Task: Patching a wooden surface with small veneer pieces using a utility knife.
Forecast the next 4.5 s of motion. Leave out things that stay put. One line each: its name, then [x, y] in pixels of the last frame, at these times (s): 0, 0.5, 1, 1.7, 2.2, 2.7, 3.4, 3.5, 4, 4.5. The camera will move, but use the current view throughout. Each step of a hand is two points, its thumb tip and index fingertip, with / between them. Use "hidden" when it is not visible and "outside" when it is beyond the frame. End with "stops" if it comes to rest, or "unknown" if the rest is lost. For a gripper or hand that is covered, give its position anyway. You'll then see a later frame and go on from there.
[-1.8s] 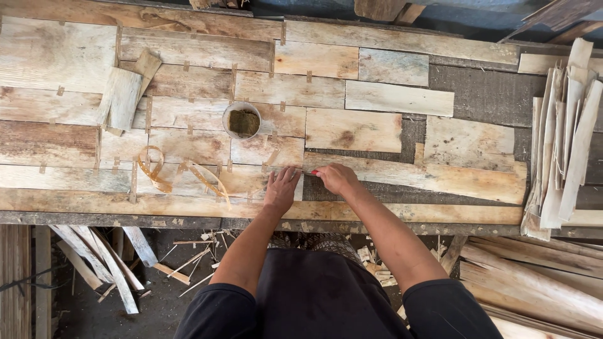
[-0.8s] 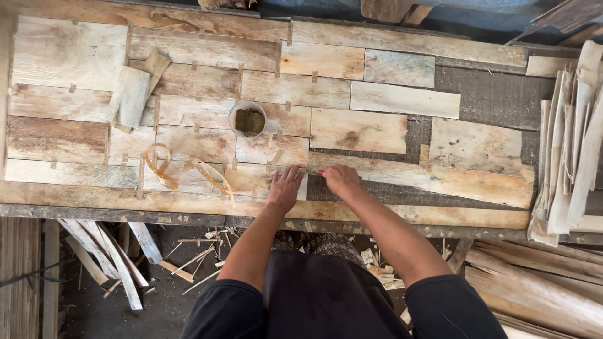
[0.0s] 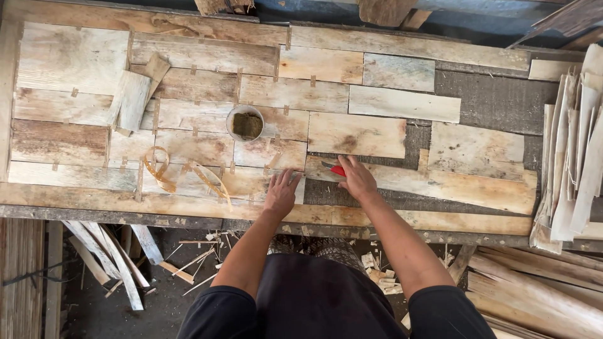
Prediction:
red utility knife: [337, 169] [347, 169] [314, 176] [307, 168] [308, 166] [310, 178] hidden hidden hidden hidden
right hand: [340, 186]/[340, 155] [344, 181]/[354, 160] [310, 180]/[314, 173] [302, 172]/[307, 172] [304, 170]/[309, 172] [309, 187]/[318, 168] [302, 194]/[310, 173] stops

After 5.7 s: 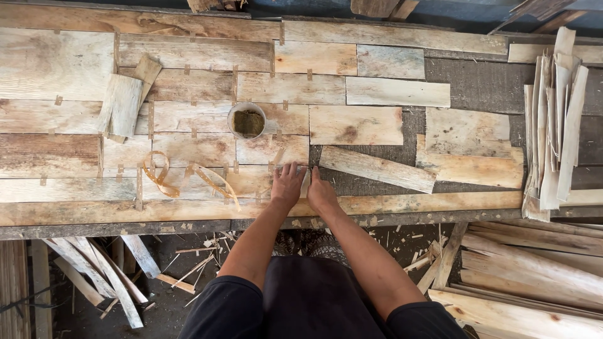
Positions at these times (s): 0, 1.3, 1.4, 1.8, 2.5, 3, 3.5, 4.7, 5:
red utility knife: hidden [322, 173] [325, 169] [319, 167] [317, 165] [318, 166] [315, 165] [361, 167] [360, 173]
left hand: [294, 187]/[303, 165] [296, 186]/[303, 166] [299, 187]/[301, 165] [302, 177]/[303, 167] [302, 175]/[304, 167] [302, 174]/[303, 168] [301, 173]/[302, 168] [303, 175]/[304, 168] [306, 176]/[304, 168]
right hand: [312, 185]/[319, 166] [315, 178]/[322, 172] [318, 174]/[324, 171] [312, 175]/[316, 170] [311, 170]/[315, 171] [310, 168]/[316, 175] [310, 166]/[315, 170] [359, 181]/[361, 156] [358, 184]/[360, 159]

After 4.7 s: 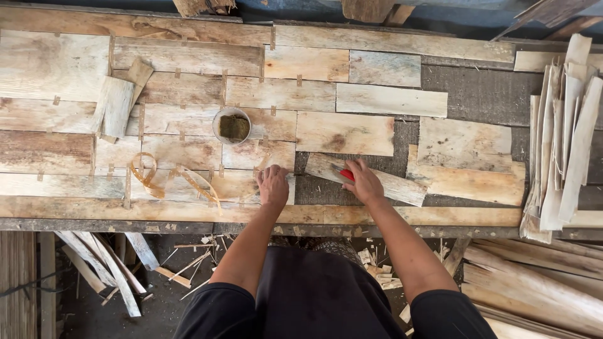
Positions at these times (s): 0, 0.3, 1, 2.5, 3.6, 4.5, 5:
red utility knife: [346, 173] [345, 179] [334, 172] [371, 181] [356, 190] [393, 170] [396, 170]
narrow weathered veneer strip: [366, 179] [365, 179] [356, 169] [357, 168] [350, 171] stops
left hand: [285, 179]/[287, 171] [288, 180]/[287, 171] [287, 180]/[290, 171] [325, 189]/[314, 163] [329, 201]/[323, 173] [340, 184]/[325, 164] [339, 184]/[328, 160]
right hand: [343, 188]/[347, 162] [342, 190]/[345, 164] [335, 185]/[331, 160] [372, 187]/[373, 170] [358, 198]/[362, 177] [398, 175]/[397, 158] [404, 173]/[402, 159]

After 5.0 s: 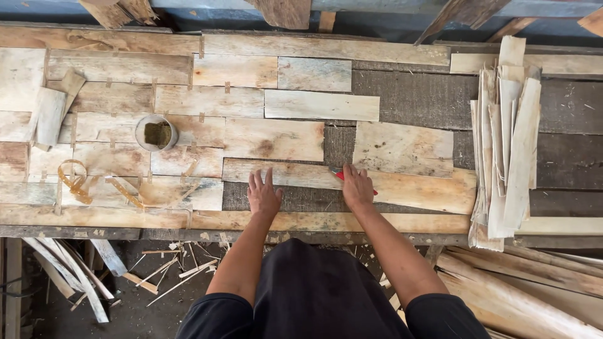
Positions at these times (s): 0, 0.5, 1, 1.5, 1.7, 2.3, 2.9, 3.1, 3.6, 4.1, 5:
red utility knife: [340, 176] [358, 174] [336, 179] [335, 176] [336, 175] [336, 176] [335, 173] [360, 165] [357, 177] [350, 173] [355, 176]
wide speckled veneer piece: [403, 150] [421, 149] stops
orange-tinted veneer piece: [416, 189] [428, 191] stops
left hand: [280, 190]/[268, 166] [279, 189]/[268, 166] [277, 188]/[267, 165] [276, 189]/[267, 165] [276, 189]/[267, 165] [313, 180]/[311, 160] [319, 177]/[317, 156] [319, 177]/[321, 160] [317, 181]/[327, 161] [326, 177]/[332, 159] [326, 178]/[332, 160]
right hand: [348, 179]/[347, 165] [364, 179]/[365, 164] [333, 192]/[339, 164] [334, 187]/[338, 160] [334, 188]/[337, 160] [338, 187]/[338, 161] [333, 180]/[337, 157] [353, 164]/[355, 163] [353, 185]/[362, 175] [345, 183]/[357, 164] [350, 187]/[361, 167]

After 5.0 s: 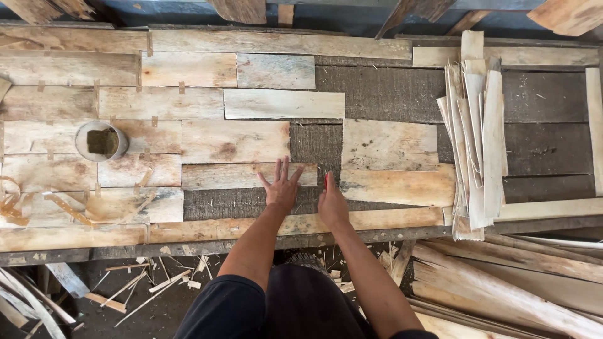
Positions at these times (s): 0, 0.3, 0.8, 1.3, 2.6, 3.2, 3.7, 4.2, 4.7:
red utility knife: [327, 180] [324, 174] [324, 196] [322, 159] [287, 178] [286, 181] [286, 182] stops
left hand: [297, 183]/[302, 164] [297, 183]/[302, 165] [298, 183]/[303, 164] [296, 182]/[302, 164] [237, 196]/[240, 173] stops
right hand: [322, 192]/[333, 171] [319, 184]/[329, 164] [324, 209]/[329, 187] [319, 166]/[326, 166] [289, 187]/[288, 168] [289, 191]/[288, 171] [288, 192]/[287, 171] stops

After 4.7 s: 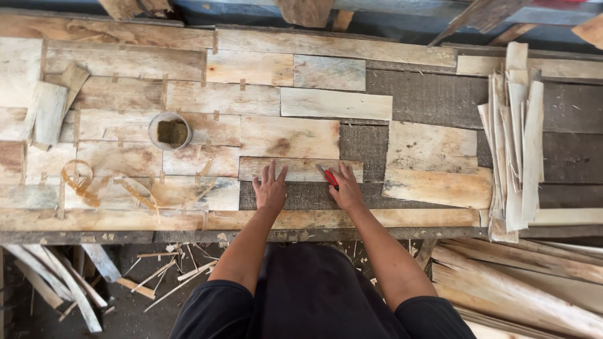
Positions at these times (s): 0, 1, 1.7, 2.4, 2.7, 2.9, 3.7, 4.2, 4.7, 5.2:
red utility knife: [331, 178] [381, 182] [417, 179] [423, 171] [414, 163] [415, 162] [472, 122] [440, 138] [376, 151] [333, 173]
narrow weathered veneer strip: [301, 170] [283, 173] [270, 174] stops
wide speckled veneer piece: [432, 148] [432, 148] [435, 148] [446, 147] [447, 147] [448, 148] [444, 153] [426, 177] [384, 187] [317, 189]
left hand: [282, 186]/[285, 166] [346, 179]/[343, 174] [381, 163]/[371, 158] [381, 167]/[375, 158] [382, 169]/[378, 164] [383, 169]/[378, 164] [407, 155]/[402, 161] [382, 162]/[382, 165] [335, 175]/[335, 178] [265, 186]/[271, 191]
right hand: [330, 187]/[330, 167] [376, 186]/[384, 188] [412, 185]/[414, 185] [419, 176]/[423, 168] [412, 172]/[416, 155] [416, 171]/[417, 156] [462, 128]/[461, 130] [431, 143]/[431, 145] [372, 158]/[376, 156] [329, 179]/[334, 164]

